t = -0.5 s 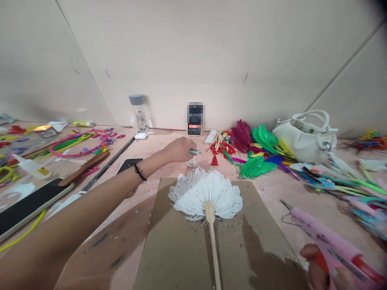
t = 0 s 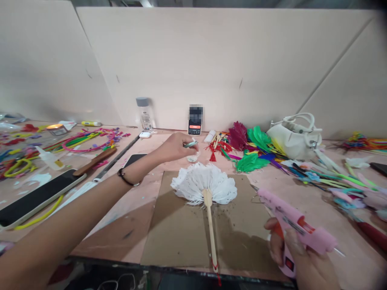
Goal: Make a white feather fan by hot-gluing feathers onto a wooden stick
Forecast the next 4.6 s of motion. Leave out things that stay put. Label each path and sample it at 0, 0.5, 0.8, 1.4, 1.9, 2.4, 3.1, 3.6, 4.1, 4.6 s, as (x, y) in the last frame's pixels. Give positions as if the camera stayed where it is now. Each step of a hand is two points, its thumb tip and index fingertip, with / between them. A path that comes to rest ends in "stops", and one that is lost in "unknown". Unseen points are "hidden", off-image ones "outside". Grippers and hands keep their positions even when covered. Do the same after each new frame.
pink hot glue gun: hidden (254, 221) (260, 223) (255, 225) (252, 226) (239, 229) (230, 227) (257, 236) (259, 235) (252, 233)
small green metal snips: (188, 146) (186, 191) (184, 229) (192, 233) (194, 233) (190, 237) (188, 237) (212, 257) (211, 265) (209, 276)
small white feather pieces: (194, 143) (196, 191) (198, 233) (201, 232) hidden hidden (202, 237) hidden hidden hidden

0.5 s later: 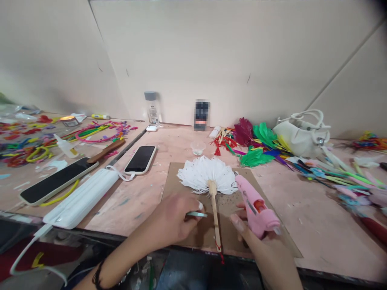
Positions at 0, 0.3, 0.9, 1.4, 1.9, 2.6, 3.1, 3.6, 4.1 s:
pink hot glue gun: (256, 208) (262, 209) (257, 210) (254, 212) (242, 214) (233, 211) (258, 219) (261, 219) (254, 217)
small green metal snips: (192, 178) (190, 212) (196, 216) (199, 216) (196, 218) (193, 218) (216, 234) (214, 241) (213, 249)
small white feather pieces: (201, 179) (202, 216) (205, 216) hidden hidden (206, 219) hidden hidden hidden
right hand: (233, 213)/(237, 208) (237, 212)/(242, 207) (236, 214)/(237, 212) (232, 216)/(235, 212) (218, 224)/(221, 220) (213, 221)/(216, 217) (224, 223)/(230, 220) (222, 226)/(224, 221) (222, 226)/(223, 224)

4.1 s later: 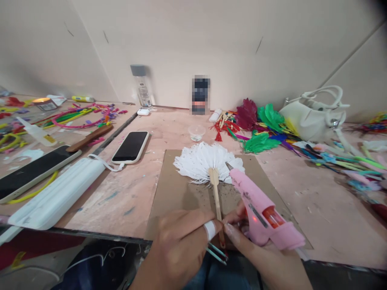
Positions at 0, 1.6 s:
small green metal snips: (216, 253) (218, 244)

